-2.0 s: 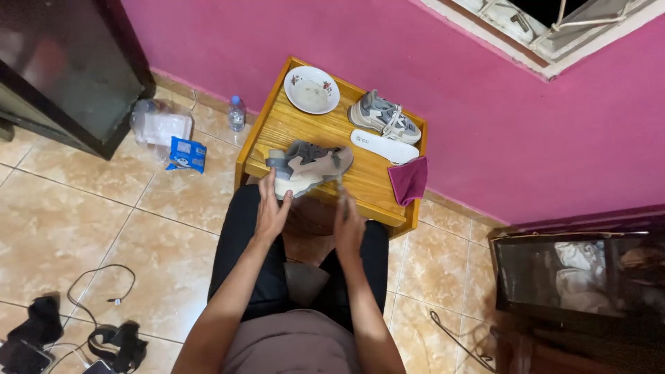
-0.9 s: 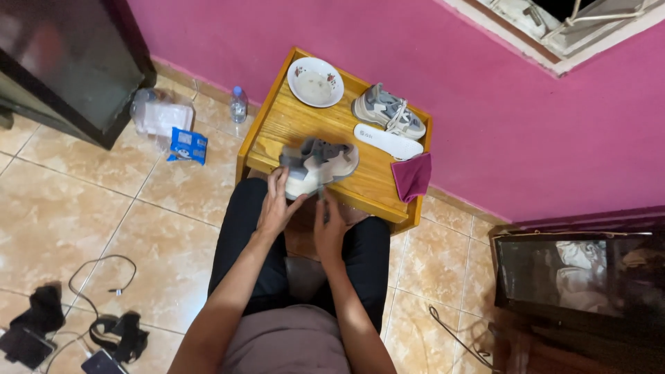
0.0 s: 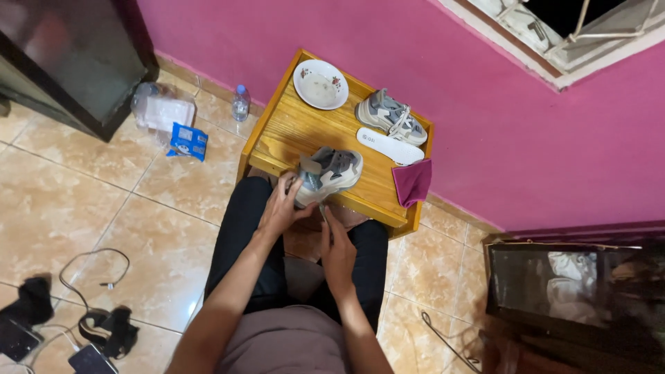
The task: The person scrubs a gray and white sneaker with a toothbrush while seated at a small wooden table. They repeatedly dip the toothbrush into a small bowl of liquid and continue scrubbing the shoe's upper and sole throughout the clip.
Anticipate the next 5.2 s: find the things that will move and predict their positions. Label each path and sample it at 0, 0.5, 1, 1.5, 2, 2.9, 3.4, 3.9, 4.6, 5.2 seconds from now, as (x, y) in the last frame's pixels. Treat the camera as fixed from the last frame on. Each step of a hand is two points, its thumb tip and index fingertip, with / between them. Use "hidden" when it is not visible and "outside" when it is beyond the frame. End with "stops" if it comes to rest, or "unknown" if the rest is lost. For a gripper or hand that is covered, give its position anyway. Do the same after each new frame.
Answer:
gray and white sneaker without laces: (328, 175) (327, 176) (324, 174) (313, 165) (318, 175) (317, 173) (317, 173) (321, 173) (326, 175) (316, 171)
teal toothbrush: (324, 215) (329, 211) (349, 194) (335, 195) (356, 199) (360, 186) (356, 200) (342, 206) (340, 193) (324, 209)
left hand: (315, 202)/(304, 178) (315, 203)/(301, 178) (311, 201)/(293, 173) (293, 184)/(274, 161) (289, 189)/(280, 164) (285, 185)/(278, 159) (285, 185)/(278, 159) (301, 192)/(285, 161) (316, 202)/(296, 177) (309, 198)/(279, 177)
right hand: (324, 223)/(326, 205) (327, 222)/(334, 206) (347, 213)/(351, 199) (339, 207)/(338, 202) (357, 208)/(356, 199) (359, 194)/(359, 188) (357, 216)/(356, 205) (339, 218)/(338, 208) (339, 214)/(343, 199) (322, 223)/(321, 208)

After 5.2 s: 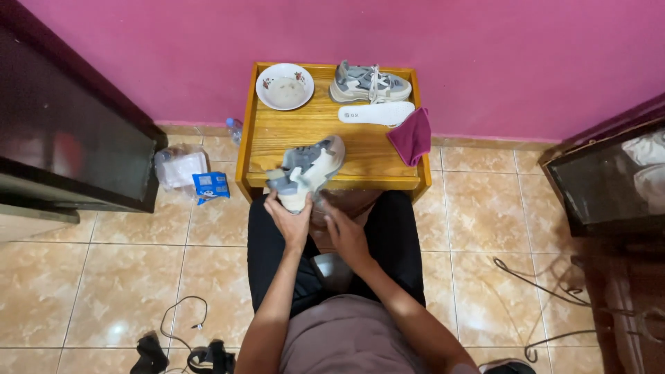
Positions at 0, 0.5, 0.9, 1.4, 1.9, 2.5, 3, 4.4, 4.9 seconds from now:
teal toothbrush: (321, 203) (323, 191) (316, 201) (322, 184) (313, 185) (325, 175) (339, 180) (375, 168) (345, 198)
left hand: (311, 196)/(276, 189) (304, 194)/(272, 188) (294, 192)/(268, 188) (301, 196)/(272, 188) (308, 196)/(275, 183) (312, 197)/(280, 180) (311, 194)/(279, 180) (269, 186)/(250, 176) (323, 196)/(281, 187)
right hand: (323, 216)/(318, 202) (331, 205)/(329, 192) (325, 210)/(321, 202) (331, 198)/(320, 185) (321, 199)/(314, 190) (327, 185)/(324, 179) (343, 189)/(338, 176) (381, 180)/(378, 177) (313, 218)/(325, 193)

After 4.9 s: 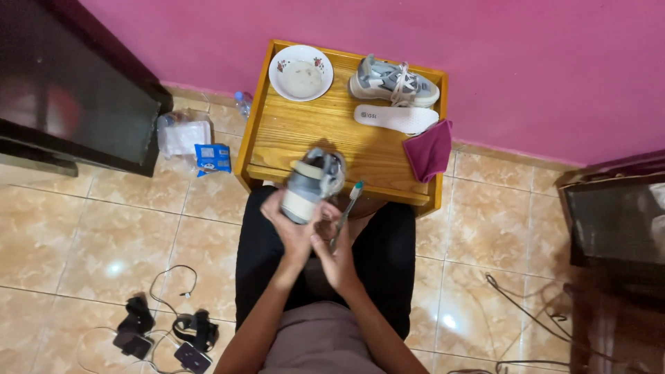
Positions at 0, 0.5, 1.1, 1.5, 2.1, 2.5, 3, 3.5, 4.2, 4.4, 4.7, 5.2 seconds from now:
gray and white sneaker without laces: (313, 184) (365, 180) (321, 169) (311, 164) (321, 163) (319, 162) (321, 162) (326, 166) (329, 171) (327, 173) (327, 167) (328, 159)
teal toothbrush: (346, 215) (427, 199) (398, 157) (321, 86) (315, 74) (320, 83) (345, 176) (320, 197) (309, 205) (337, 199) (325, 190) (335, 179)
left hand: (324, 207)/(281, 193) (343, 217)/(338, 196) (295, 176)/(278, 156) (296, 171)/(270, 155) (303, 180)/(285, 159) (301, 179)/(285, 156) (291, 179)/(275, 158) (297, 189)/(273, 166) (300, 193)/(277, 170) (300, 193)/(277, 169) (296, 188)/(273, 165) (295, 183)/(273, 161)
right hand: (310, 232)/(326, 205) (371, 203)/(394, 202) (358, 163)/(372, 160) (338, 117)/(345, 116) (326, 89)/(330, 80) (327, 88)/(334, 89) (357, 198)/(351, 184) (323, 210)/(318, 193) (314, 220)/(312, 211) (336, 216)/(338, 208) (332, 215)/(326, 198) (342, 205)/(340, 187)

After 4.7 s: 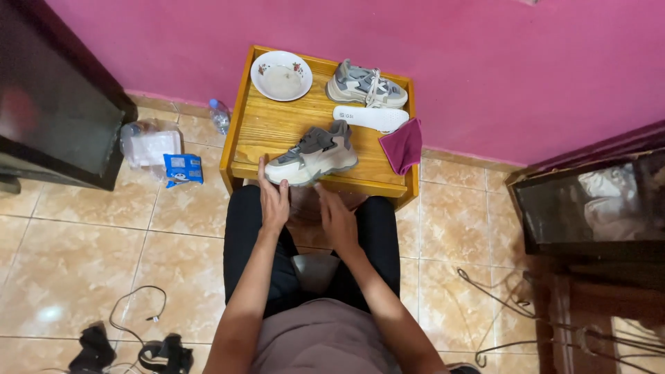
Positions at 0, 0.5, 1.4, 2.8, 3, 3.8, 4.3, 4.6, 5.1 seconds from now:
gray and white sneaker without laces: (313, 157) (313, 149) (311, 149) (299, 154) stops
teal toothbrush: (313, 178) (321, 168) (343, 164) (335, 105) (322, 98) stops
left hand: (283, 178)/(259, 157) (283, 172)/(259, 153) (289, 176)/(266, 159) (266, 176)/(248, 158) stops
right hand: (321, 201)/(315, 185) (329, 193)/(326, 176) (343, 175)/(343, 161) (345, 115)/(346, 112) (333, 107)/(334, 101) (437, 185)/(432, 198) unknown

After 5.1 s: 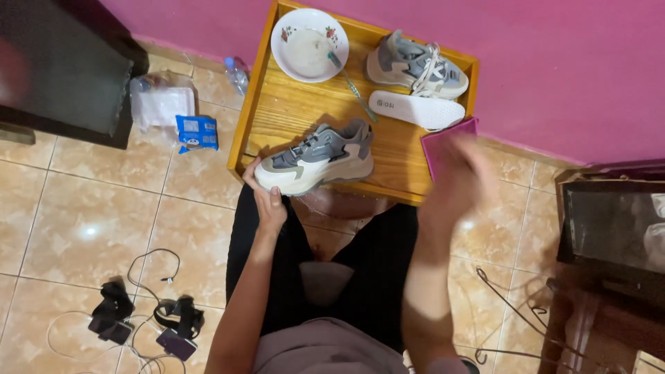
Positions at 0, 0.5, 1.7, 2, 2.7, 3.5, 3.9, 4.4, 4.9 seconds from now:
gray and white sneaker without laces: (316, 158) (320, 156) (337, 163) (323, 162) (326, 162) stops
teal toothbrush: (352, 86) (352, 78) (342, 56) (384, 106) (339, 199) (368, 179) (327, 207) (343, 205) (357, 197)
left hand: (274, 188)/(255, 159) (279, 185)/(261, 155) (305, 187)/(284, 159) (290, 185)/(267, 158) (287, 184)/(266, 161) (287, 184)/(264, 160) (288, 184)/(264, 161) (290, 181)/(268, 155) (288, 176)/(268, 153)
right hand: (491, 179)/(492, 163) (363, 105)/(364, 91) (339, 70)/(347, 67) (395, 118)/(389, 108) (343, 209)/(336, 195) (367, 192)/(368, 170) (331, 226)/(324, 205) (341, 222)/(339, 204) (355, 212)/(356, 194)

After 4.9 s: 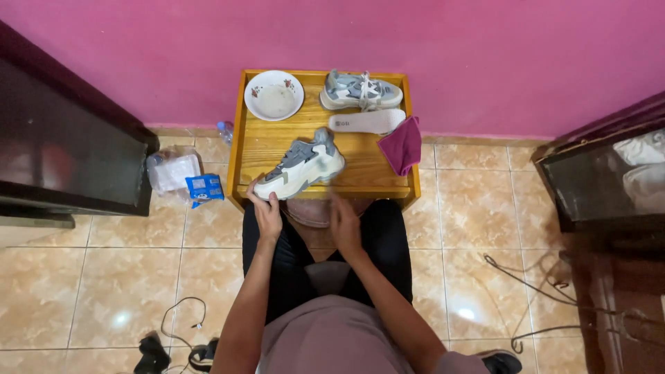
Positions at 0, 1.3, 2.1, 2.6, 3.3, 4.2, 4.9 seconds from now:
teal toothbrush: (330, 192) (337, 163) (336, 170) (328, 149) (319, 184) (299, 204) (285, 198)
left hand: (272, 187)/(255, 175) (273, 195)/(254, 183) (272, 192)/(255, 182) (273, 191)/(256, 182) (280, 194)/(260, 183) (283, 201)/(261, 182) (288, 203)/(265, 184)
right hand: (332, 205)/(328, 190) (341, 181)/(340, 167) (341, 192)/(339, 182) (335, 169)/(329, 152) (316, 196)/(314, 180) (308, 216)/(298, 203) (297, 210)/(290, 202)

